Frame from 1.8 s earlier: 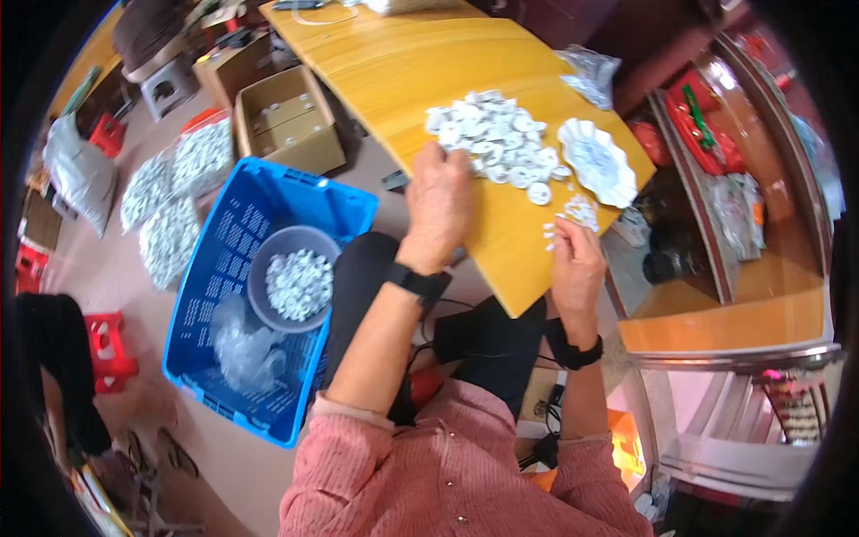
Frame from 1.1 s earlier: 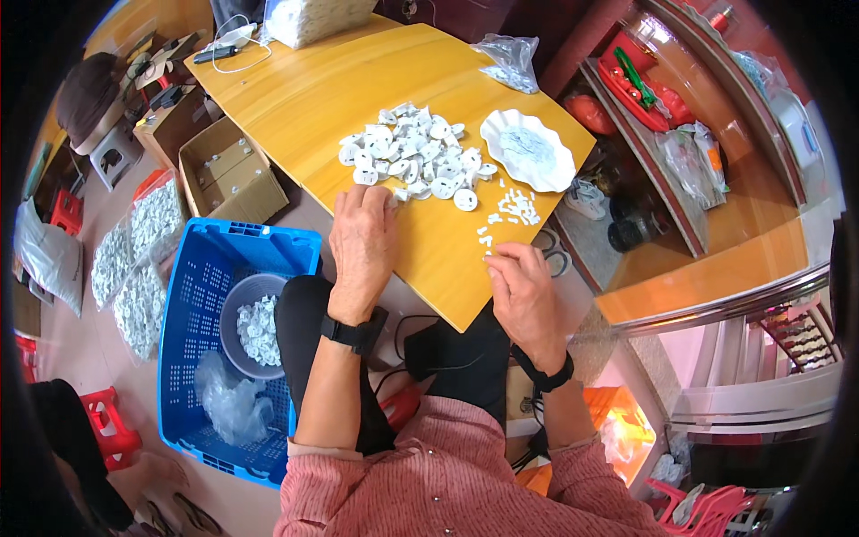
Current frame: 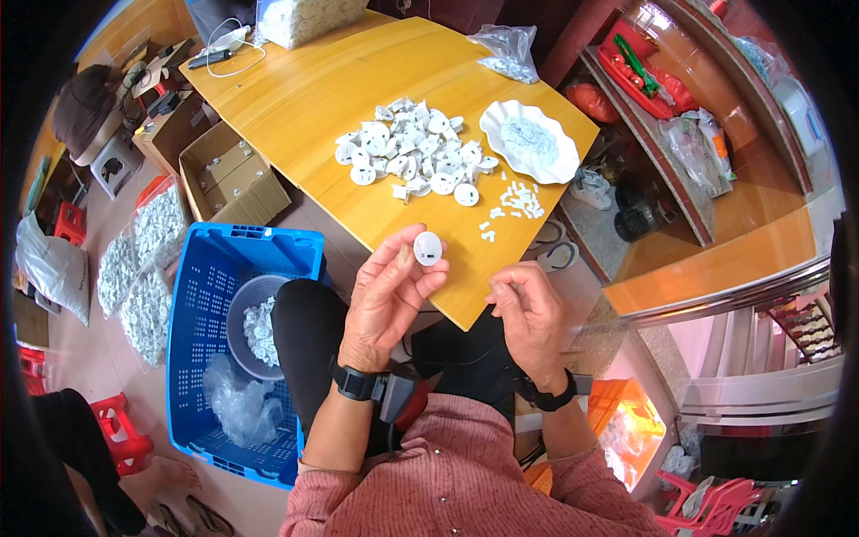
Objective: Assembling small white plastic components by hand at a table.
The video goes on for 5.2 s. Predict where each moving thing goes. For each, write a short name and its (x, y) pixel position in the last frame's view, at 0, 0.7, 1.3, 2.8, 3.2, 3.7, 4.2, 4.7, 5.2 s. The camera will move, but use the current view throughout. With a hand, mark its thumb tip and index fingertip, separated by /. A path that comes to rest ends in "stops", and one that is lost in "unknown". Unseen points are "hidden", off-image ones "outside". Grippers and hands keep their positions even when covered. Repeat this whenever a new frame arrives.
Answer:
round white plastic housing: (427, 248) (444, 262) (450, 277) (442, 265) (265, 268) hidden hidden hidden hidden
round white plastic housing: (400, 193) (400, 193) (400, 193) (400, 193) (400, 193) (400, 193) (401, 186) (410, 202) (419, 220)
tiny white plastic pin: hidden hidden hidden hidden hidden hidden (490, 238) (493, 250) (495, 261)
left hand: (404, 252)/(418, 225) (433, 275)/(440, 245) (455, 295)/(457, 261) (445, 284)/(448, 253) (257, 275)/(256, 259) (246, 259)/(253, 247) (403, 192)/(396, 171) (410, 207)/(407, 195) (411, 216)/(408, 206)
right hand: (496, 286)/(499, 282) (462, 272)/(472, 253) (468, 276)/(478, 258) (458, 262)/(461, 264) (489, 253)/(490, 257) (515, 244)/(518, 246) (505, 250)/(506, 244) (508, 267)/(504, 253) (510, 289)/(504, 271)

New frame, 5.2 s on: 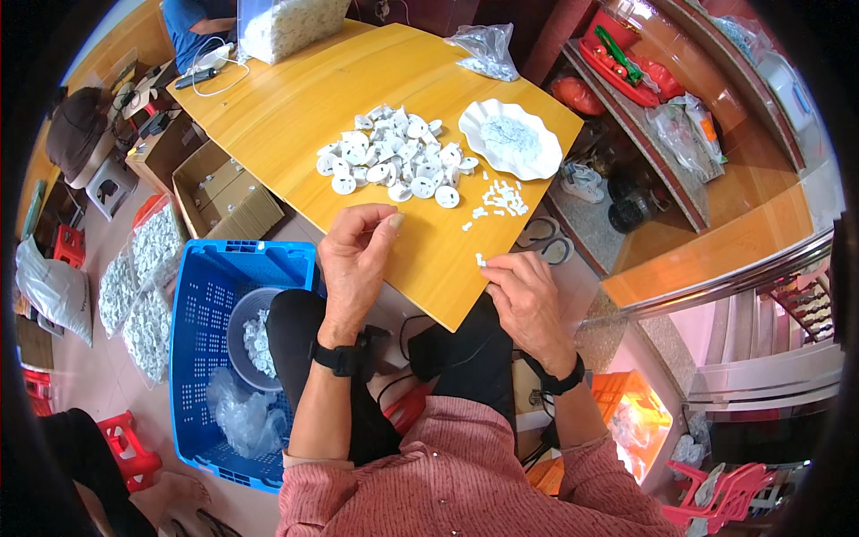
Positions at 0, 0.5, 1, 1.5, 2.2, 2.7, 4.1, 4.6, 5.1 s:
round white plastic housing: (400, 224) (410, 243) (408, 246) (422, 248) (422, 253) (419, 253) (441, 275) stops
tiny white plastic pin: (481, 260) (481, 266) (482, 265) (472, 275) (467, 278) (464, 280) hidden hidden hidden
left hand: (393, 221)/(391, 212) (396, 239)/(404, 232) (393, 241)/(406, 235) (412, 254)/(416, 238) (428, 271)/(420, 234) (426, 270)/(419, 235) (446, 297)/(445, 255) (447, 302)/(449, 260) (448, 304)/(450, 265)
right hand: (497, 288)/(490, 270) (493, 287)/(497, 283) (494, 276)/(499, 270) (478, 276)/(484, 271) (470, 283)/(470, 275) (481, 273)/(477, 263) (459, 277)/(462, 271) (459, 284)/(467, 275) (459, 286)/(468, 278)

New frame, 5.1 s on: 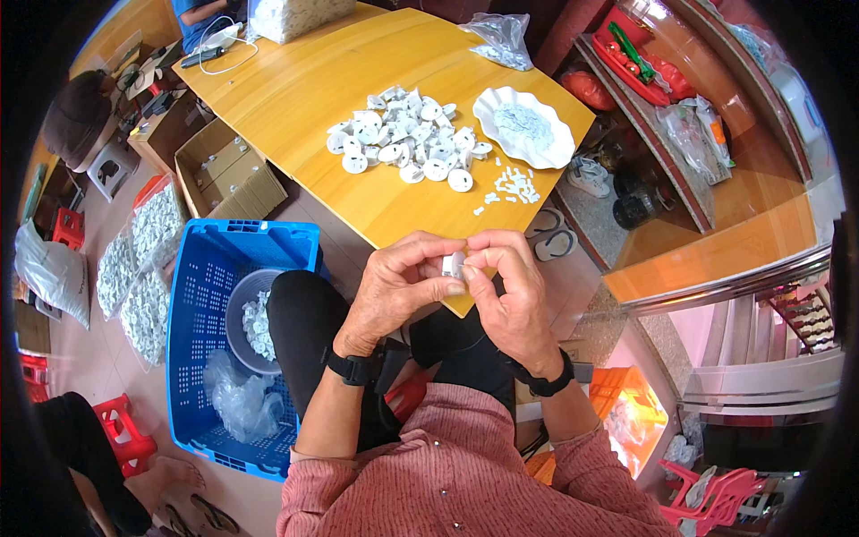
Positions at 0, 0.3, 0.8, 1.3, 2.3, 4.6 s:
left hand: (458, 289)/(461, 249) (456, 285)/(454, 249) (455, 285)/(454, 251) (456, 286)/(455, 253) (234, 289)/(241, 284) (442, 283)/(436, 246)
right hand: (470, 271)/(480, 262) (465, 269)/(474, 258) (467, 270)/(475, 262) (465, 267)/(473, 263) (454, 304)/(458, 299) (436, 301)/(443, 296)

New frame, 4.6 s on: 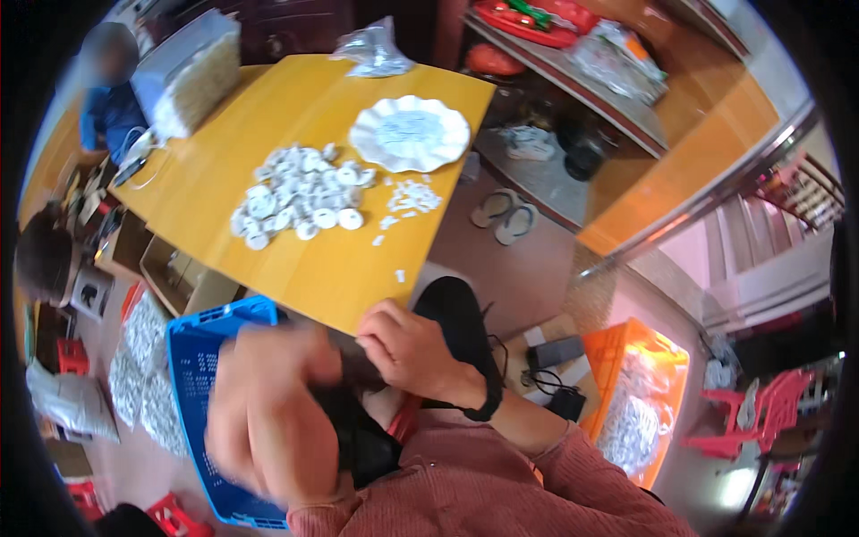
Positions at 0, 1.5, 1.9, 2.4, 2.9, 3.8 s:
round white plastic housing: (350, 217) (376, 239) (378, 249) (366, 288) (358, 306) (377, 304)
tiny white plastic pin: (400, 275) (411, 280) (422, 279) (407, 292) (386, 310) (384, 303)
left hand: (262, 367)/(261, 331) (375, 246)/(371, 226) (382, 256)/(381, 237) (345, 292)/(358, 274) (357, 325)/(354, 285) (378, 319)/(374, 277)
right hand: (363, 341)/(366, 335) (415, 281)/(422, 273) (420, 281)/(426, 270) (420, 297)/(418, 288) (397, 315)/(396, 301) (398, 310)/(395, 297)

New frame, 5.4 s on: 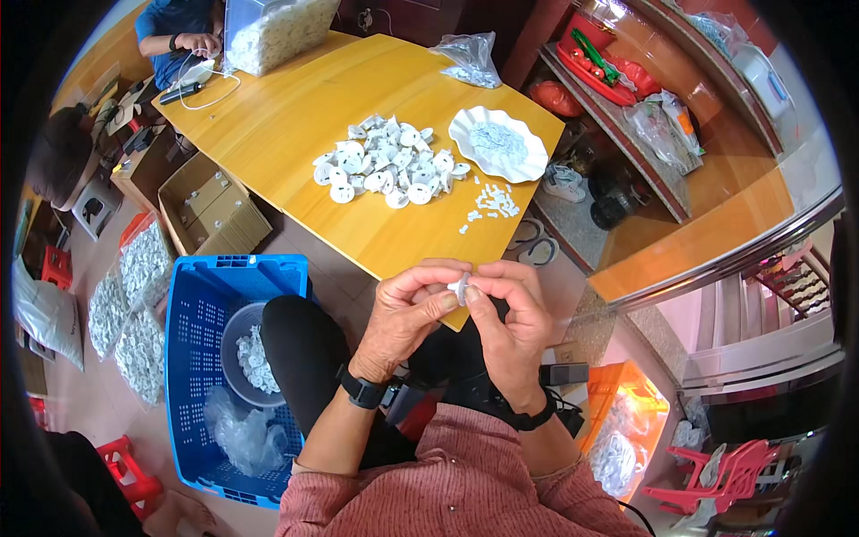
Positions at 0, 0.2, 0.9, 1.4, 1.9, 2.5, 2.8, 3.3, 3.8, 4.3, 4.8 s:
round white plastic housing: (460, 289) (461, 287) (458, 296) (457, 297) (461, 286) (427, 275) (247, 285) hidden hidden hidden hidden
left hand: (450, 301)/(455, 273) (451, 298)/(456, 272) (455, 307)/(463, 284) (455, 305)/(460, 285) (457, 296)/(464, 273) (425, 289)/(428, 262) (231, 299)/(234, 275) (248, 292)/(253, 279) (402, 217)/(399, 205) (419, 205)/(403, 182) (408, 200)/(394, 179)
right hand: (471, 293)/(476, 283) (474, 295)/(479, 285) (477, 295)/(482, 291) (473, 297)/(477, 294) (478, 287)/(475, 288) (484, 285)/(481, 280) (486, 285)/(481, 281) (475, 272)/(478, 265) (469, 243)/(469, 229) (411, 313)/(443, 274) (412, 323)/(418, 299)

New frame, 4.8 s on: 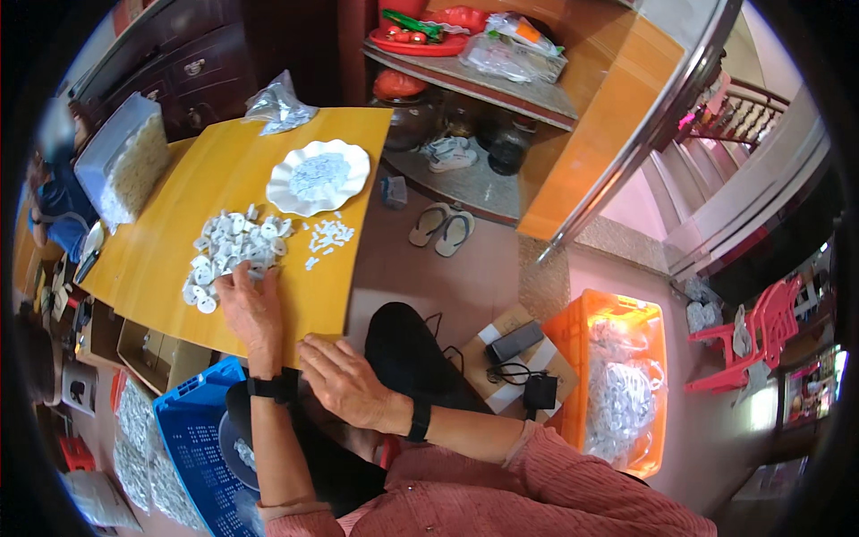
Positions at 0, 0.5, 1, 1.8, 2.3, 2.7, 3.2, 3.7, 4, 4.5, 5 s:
round white plastic housing: hidden hidden hidden hidden (279, 318) (312, 341) (331, 354) (339, 367) (330, 371) (343, 376) (347, 378)
tiny white plastic pin: hidden hidden hidden hidden hidden (345, 339) (350, 350) (352, 363) (365, 360) hidden hidden
left hand: (267, 274)/(246, 264) (253, 273)/(235, 264) (246, 277)/(232, 262) (253, 285)/(240, 264) (284, 326)/(269, 306) (314, 356)/(301, 325) (330, 370)/(321, 333) (341, 388)/(326, 349) (351, 381)/(323, 351) (365, 388)/(334, 353) (361, 392)/(336, 361)
right hand: (312, 380)/(305, 358) (305, 384)/(300, 368) (299, 350)/(302, 340) (307, 345)/(309, 338) (324, 342)/(320, 334) (351, 340)/(348, 331) (360, 353)/(352, 344) (360, 364)/(356, 354) (373, 361)/(369, 352) (361, 373)/(355, 362) (362, 376)/(355, 365)

